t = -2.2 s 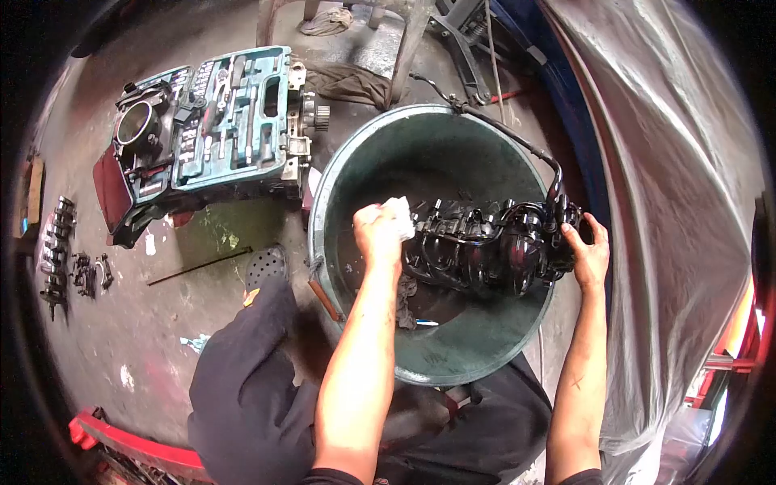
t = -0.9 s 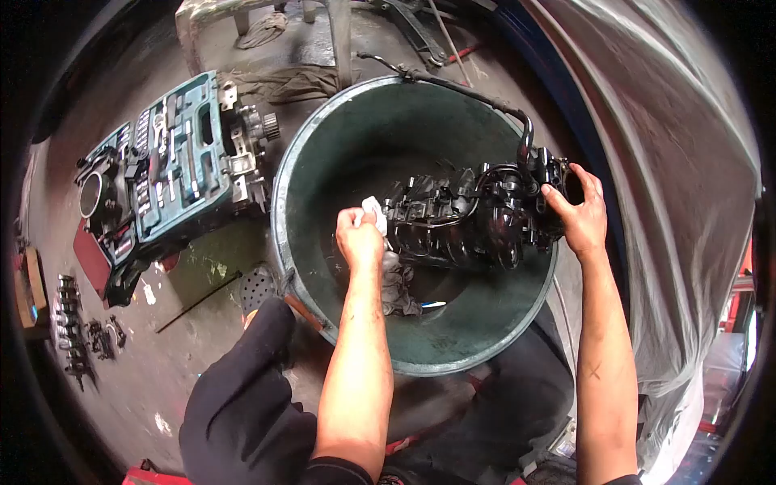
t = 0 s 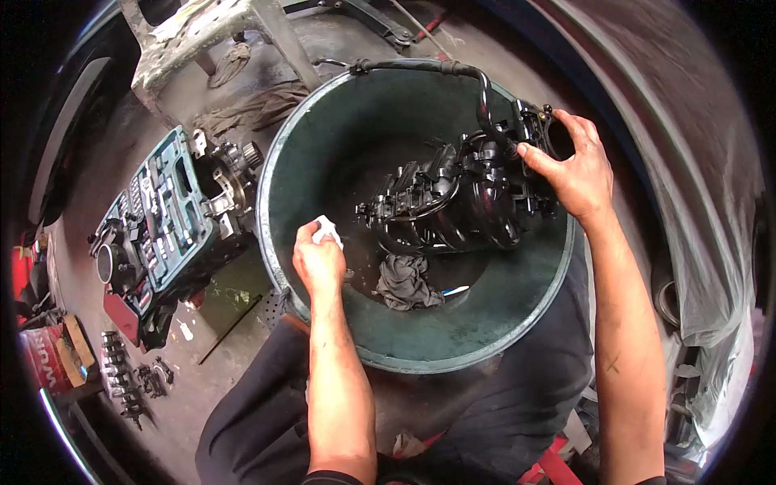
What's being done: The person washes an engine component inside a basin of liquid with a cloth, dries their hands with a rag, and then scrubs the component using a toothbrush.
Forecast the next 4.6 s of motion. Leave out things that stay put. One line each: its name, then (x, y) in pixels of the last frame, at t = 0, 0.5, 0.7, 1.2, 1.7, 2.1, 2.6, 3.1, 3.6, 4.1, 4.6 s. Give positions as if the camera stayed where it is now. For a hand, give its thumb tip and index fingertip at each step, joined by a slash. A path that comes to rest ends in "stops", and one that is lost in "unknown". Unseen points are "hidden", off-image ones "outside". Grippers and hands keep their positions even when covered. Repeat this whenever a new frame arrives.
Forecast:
black engine intake manifold with hose: (461, 198) (463, 200) (464, 196) (461, 197) (478, 185) (470, 183) (463, 176) (465, 182) (462, 186) (460, 188) (466, 190)
white cloth: (326, 232) (370, 207) (409, 202) (342, 236) (401, 208) (322, 214) (299, 243) (300, 241) (302, 241) (379, 216) (373, 211)
left hand: (323, 235)/(317, 228) (365, 211)/(362, 199) (410, 197)/(398, 193) (337, 230)/(337, 230) (399, 220)/(419, 198) (314, 235)/(318, 223) (290, 263)/(305, 237) (290, 258)/(304, 234) (295, 261)/(308, 234) (370, 231)/(390, 216) (360, 227)/(379, 212)
right hand: (524, 152)/(562, 114) (523, 152)/(561, 114) (523, 153)/(560, 114) (523, 155)/(561, 116) (525, 156)/(564, 117) (527, 160)/(565, 119) (530, 173)/(560, 122) (532, 180)/(565, 128) (533, 184)/(568, 133) (533, 183)/(565, 134) (538, 190)/(570, 140)

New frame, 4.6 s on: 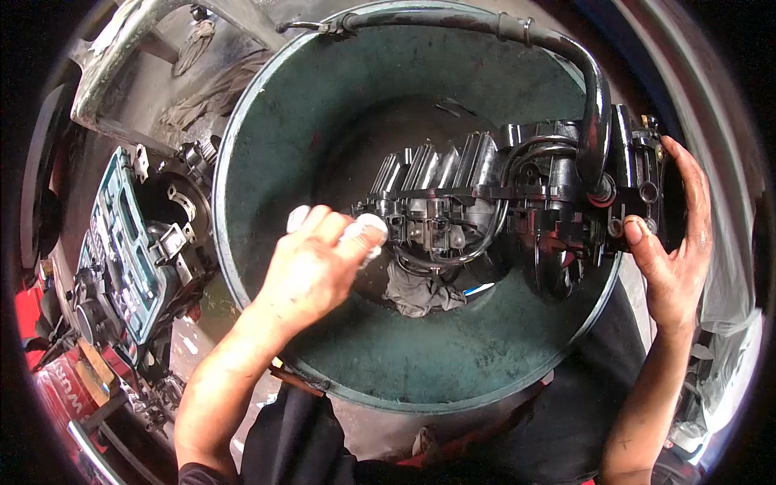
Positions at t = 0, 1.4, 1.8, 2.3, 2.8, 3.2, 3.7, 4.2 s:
black engine intake manifold with hose: (509, 204) (501, 209) (512, 207) (505, 207) (512, 211) (521, 206) (565, 264) (512, 257)
white cloth: (366, 230) (285, 235) (395, 221) (432, 218) (419, 224) (393, 164) hidden (681, 158)
left hand: (350, 255)/(376, 232) (273, 230)/(279, 217) (393, 253)/(397, 244) (426, 215)/(432, 206) (412, 220)/(410, 208) (475, 252)/(473, 237) unknown
right hand: (623, 222)/(671, 144) (628, 227)/(675, 149) (625, 230)/(676, 151) (626, 225)/(678, 147) (623, 230)/(677, 153) (624, 231)/(678, 153) (643, 255)/(732, 156) (666, 184)/(676, 143)

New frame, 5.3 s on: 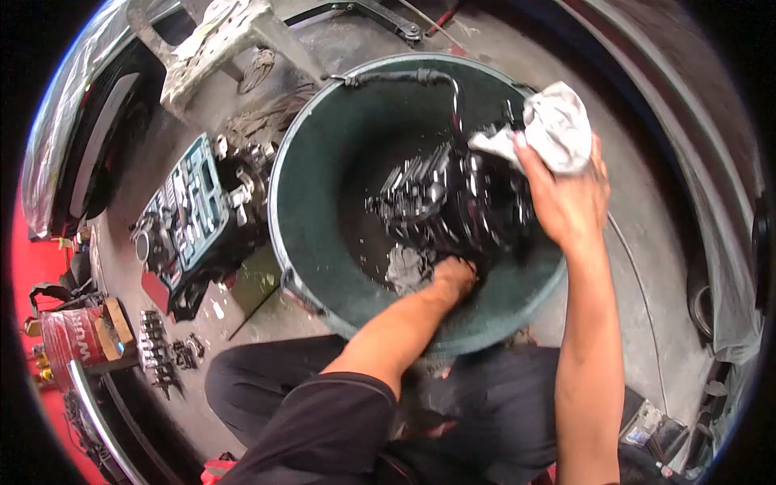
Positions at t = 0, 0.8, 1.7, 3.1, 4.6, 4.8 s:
black engine intake manifold with hose: (452, 198) (443, 222) (446, 213) (452, 206) (449, 206) (456, 207)
white cloth: (554, 127) (533, 103) (561, 142) (573, 168) (576, 168) (579, 164)
blue and white toothbrush: hidden (370, 320) (368, 272) (404, 204) (380, 172) (414, 186)
left hand: (469, 273)/(464, 269) (394, 336)/(383, 328) (369, 280)/(363, 265) (406, 236)/(411, 226) (393, 200)/(399, 188) (425, 217)/(431, 203)
right hand: (517, 147)/(560, 120) (515, 124)/(565, 104) (529, 161)/(563, 128) (538, 181)/(563, 150) (543, 180)/(567, 155) (544, 176)/(569, 152)

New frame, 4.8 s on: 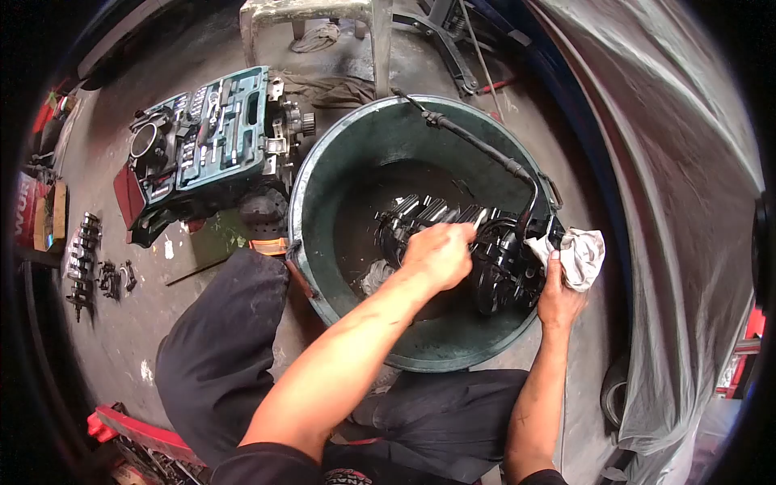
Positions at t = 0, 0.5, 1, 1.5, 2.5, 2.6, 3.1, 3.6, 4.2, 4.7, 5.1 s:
black engine intake manifold with hose: (477, 251) (472, 253) (472, 257) (469, 249) (471, 242) (474, 241) (475, 245) (476, 244) (468, 237) (466, 234) (469, 241)
white cloth: (578, 256) (578, 254) (576, 250) (576, 213) (573, 196) (573, 196) (572, 198) (573, 200) (574, 196) stops
blue and white toothbrush: (475, 224) (464, 228) (454, 243) (432, 250) (444, 267) (448, 290) (449, 261) (460, 222) (436, 303) (456, 254) (385, 269)
left hand: (460, 250)/(464, 241) (444, 249)/(456, 241) (429, 264)/(440, 250) (410, 282)/(420, 264) (431, 297)/(440, 280) (432, 319)/(444, 302) (439, 303)/(443, 283) (436, 251)/(447, 239) (421, 329)/(432, 309) (449, 280)/(454, 261) (387, 286)/(382, 286)
right hand: (554, 255)/(573, 245) (553, 254)/(572, 244) (547, 253)/(575, 239) (549, 221)/(575, 216) (546, 207)/(578, 204) (545, 204)/(577, 199) (548, 209)/(575, 207) (549, 210)/(579, 210) (548, 201)/(573, 200) stops

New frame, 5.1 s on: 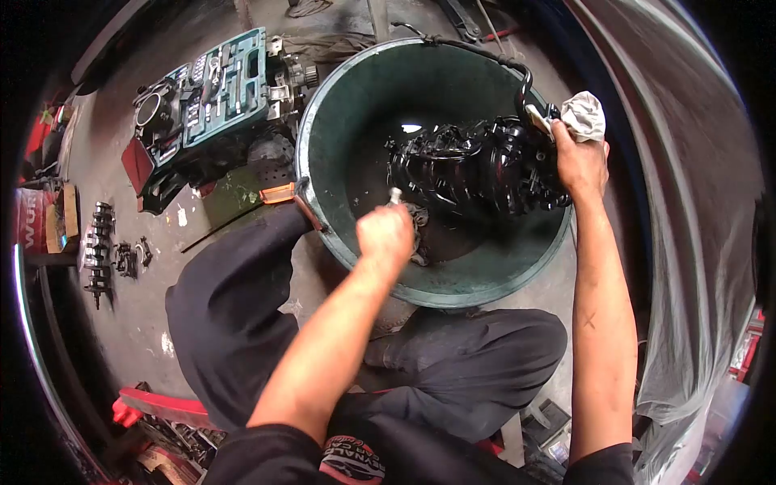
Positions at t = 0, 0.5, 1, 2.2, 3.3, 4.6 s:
black engine intake manifold with hose: (479, 167) (475, 166) (471, 164) (484, 156) (491, 143) (492, 142)
white cloth: (581, 116) (581, 111) (580, 110) (585, 87) (582, 85) (577, 83)
blue and white toothbrush: (395, 201) (414, 196) (403, 185) (429, 196) (456, 214) (535, 169)
left hand: (398, 218)/(394, 219) (416, 222)/(410, 209) (409, 200)/(407, 199) (435, 223)/(430, 214) (449, 232)/(446, 225) (532, 190)/(521, 181)
right hand: (559, 124)/(581, 128) (558, 118)/(578, 124) (555, 115)/(576, 121) (562, 91)/(582, 99) (572, 88)/(586, 101) (572, 92)/(583, 92)

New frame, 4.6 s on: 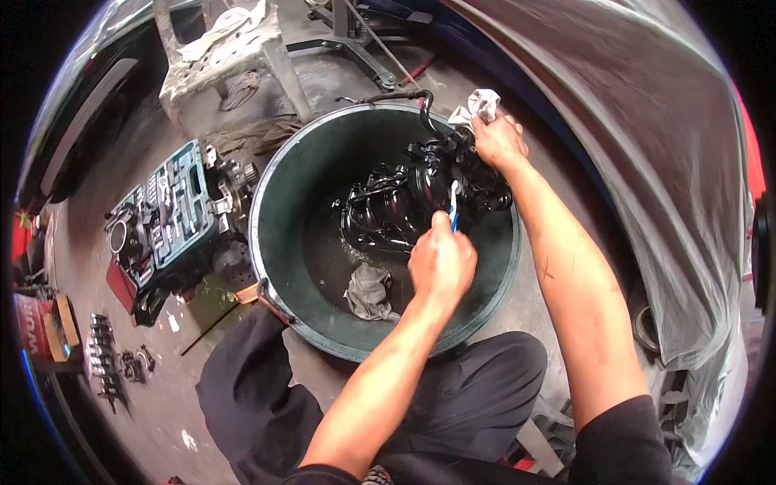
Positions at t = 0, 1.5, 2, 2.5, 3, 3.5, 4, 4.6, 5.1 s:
black engine intake manifold with hose: (416, 196) (403, 208) stops
white cloth: (480, 105) (487, 123) (490, 124) (485, 124) stops
blue and white toothbrush: (453, 213) (428, 193) (438, 204) (430, 195) (440, 213) (443, 217) (453, 215) (422, 211) (434, 219)
left hand: (455, 236)/(444, 229) (440, 204)/(443, 209) (453, 217)/(448, 212) (435, 214)/(435, 212) (456, 223)/(455, 225) (460, 245)/(450, 232) (473, 256)/(458, 234) (438, 243)/(433, 237) (453, 253)/(444, 241)
right hand: (475, 118)/(490, 111) (474, 134)/(488, 136) (477, 135)/(493, 137) (472, 133)/(484, 133) (479, 136)/(491, 137) (473, 133)/(488, 135) (475, 132)/(492, 136) (474, 133)/(489, 136) (471, 133)/(484, 133)

